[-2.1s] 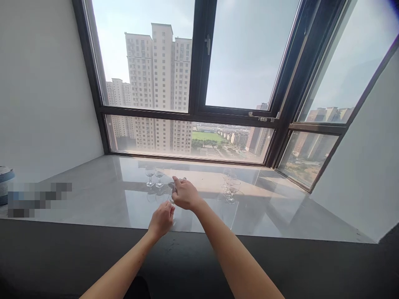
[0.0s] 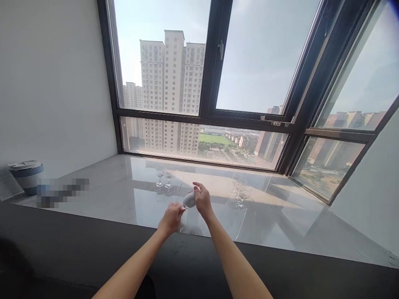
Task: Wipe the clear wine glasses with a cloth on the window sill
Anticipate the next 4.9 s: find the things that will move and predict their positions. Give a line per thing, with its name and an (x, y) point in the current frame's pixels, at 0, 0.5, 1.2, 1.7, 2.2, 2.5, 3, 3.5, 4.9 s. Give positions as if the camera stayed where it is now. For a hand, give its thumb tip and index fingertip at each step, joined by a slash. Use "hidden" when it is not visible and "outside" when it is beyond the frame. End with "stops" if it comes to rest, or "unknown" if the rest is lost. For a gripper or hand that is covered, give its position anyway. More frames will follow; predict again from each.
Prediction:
grey cloth: (190, 199) (200, 190) (186, 202) (179, 207) (176, 205) (186, 197) (178, 217) (185, 207) (186, 208)
clear wine glass: (188, 202) (186, 200) (178, 203) (165, 197) (163, 192) (161, 193) (176, 194) (209, 171) (224, 177)
left hand: (184, 208)/(183, 213) (183, 208)/(182, 212) (180, 204)/(183, 208) (175, 200)/(176, 207) (171, 197)/(172, 203) (168, 196)/(170, 201) (173, 201)/(175, 201) (186, 210)/(182, 198) (185, 210)/(182, 203)
right hand: (195, 186)/(193, 183) (213, 184)/(210, 182) (191, 197)/(193, 192) (184, 199)/(187, 193) (182, 200)/(184, 195) (189, 195)/(192, 188) (172, 199)/(183, 179) (205, 171)/(214, 161) (217, 175)/(219, 165)

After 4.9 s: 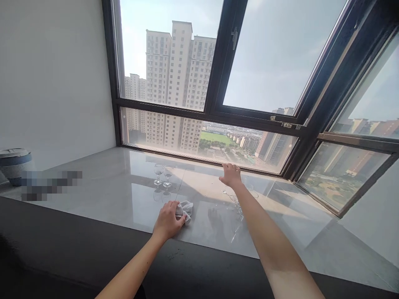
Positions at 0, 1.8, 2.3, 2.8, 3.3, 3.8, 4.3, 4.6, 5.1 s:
grey cloth: (185, 211) (201, 216) (201, 216) (203, 215) (202, 199) (169, 191) (165, 192) (162, 193) (161, 191)
clear wine glass: (229, 180) (242, 191) (242, 191) (242, 191) (242, 191) hidden hidden hidden hidden
clear wine glass: (158, 174) hidden (150, 182) (173, 203) (174, 202) (170, 199) (170, 202) (168, 203) (167, 201)
right hand: (220, 177)/(222, 166) (195, 223)/(198, 208) (196, 223)/(199, 209) (198, 220)/(207, 208) (203, 206)/(212, 195) (175, 200)/(176, 183) (165, 194)/(170, 184) (160, 195)/(167, 188) (159, 194)/(169, 181)

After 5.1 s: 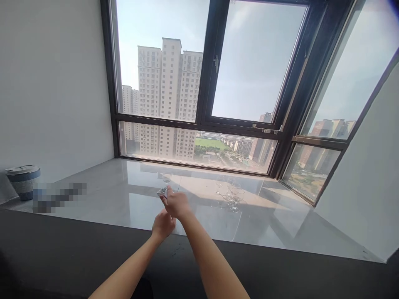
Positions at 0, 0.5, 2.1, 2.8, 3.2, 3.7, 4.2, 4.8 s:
grey cloth: (163, 194) (180, 194) hidden (170, 205) (170, 216) (170, 210) (171, 206) (171, 206)
clear wine glass: (168, 203) (176, 203) (172, 199) (150, 199) (161, 199) (177, 195) (218, 193) (222, 191)
left hand: (172, 215)/(174, 212) (174, 209)/(174, 211) (170, 210)/(172, 208) (156, 203)/(155, 200) (162, 204)/(161, 201) (174, 207)/(165, 196) (174, 208)/(169, 199) (174, 208)/(170, 199)
right hand: (162, 196)/(169, 186) (181, 189)/(185, 183) unknown

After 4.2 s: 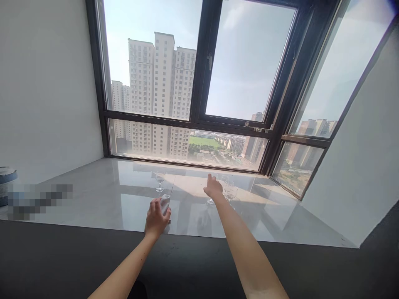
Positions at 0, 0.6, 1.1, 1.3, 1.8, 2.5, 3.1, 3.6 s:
grey cloth: (165, 205) (165, 205) (165, 206) (170, 206) (183, 214) (185, 214) stops
clear wine glass: (160, 180) (160, 180) (160, 180) (160, 180) (160, 180) (160, 180) (160, 181) (167, 201)
left hand: (168, 208)/(163, 198) (168, 208)/(164, 199) (167, 209)/(164, 199) (166, 213)/(167, 201) (166, 208)/(165, 201) (163, 188)/(159, 184) (165, 185)/(162, 182) (171, 208)/(170, 207)
right hand: (207, 187)/(209, 175) (214, 187)/(214, 175) (201, 187)/(202, 177) (173, 206)/(175, 191) (184, 215)/(184, 199) (187, 220)/(190, 199) (187, 220)/(193, 198) (188, 219)/(196, 198)

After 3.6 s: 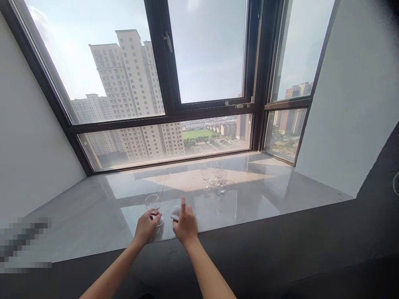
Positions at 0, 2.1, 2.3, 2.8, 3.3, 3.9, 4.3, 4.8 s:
grey cloth: (177, 215) hidden (171, 215) (150, 197) (142, 204) (142, 203) (143, 202) (141, 205)
left hand: (160, 214)/(159, 212) (160, 218)/(160, 217) (159, 218)/(160, 218) (157, 220)/(158, 220) (157, 222)/(159, 220) stops

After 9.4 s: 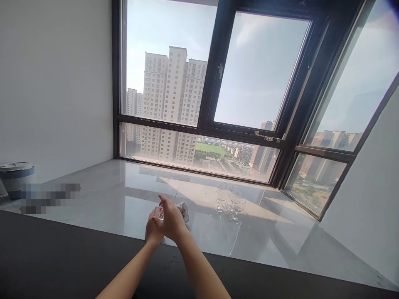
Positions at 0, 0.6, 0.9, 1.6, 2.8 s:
grey cloth: (182, 212) (182, 212) (182, 212) (182, 212) (216, 233)
clear wine glass: (160, 213) (222, 204) (223, 205) (223, 204) (224, 209)
right hand: (155, 217)/(159, 194) (217, 199)/(218, 187) (218, 201)/(219, 190) (219, 199)/(222, 187) (220, 227)/(222, 222)

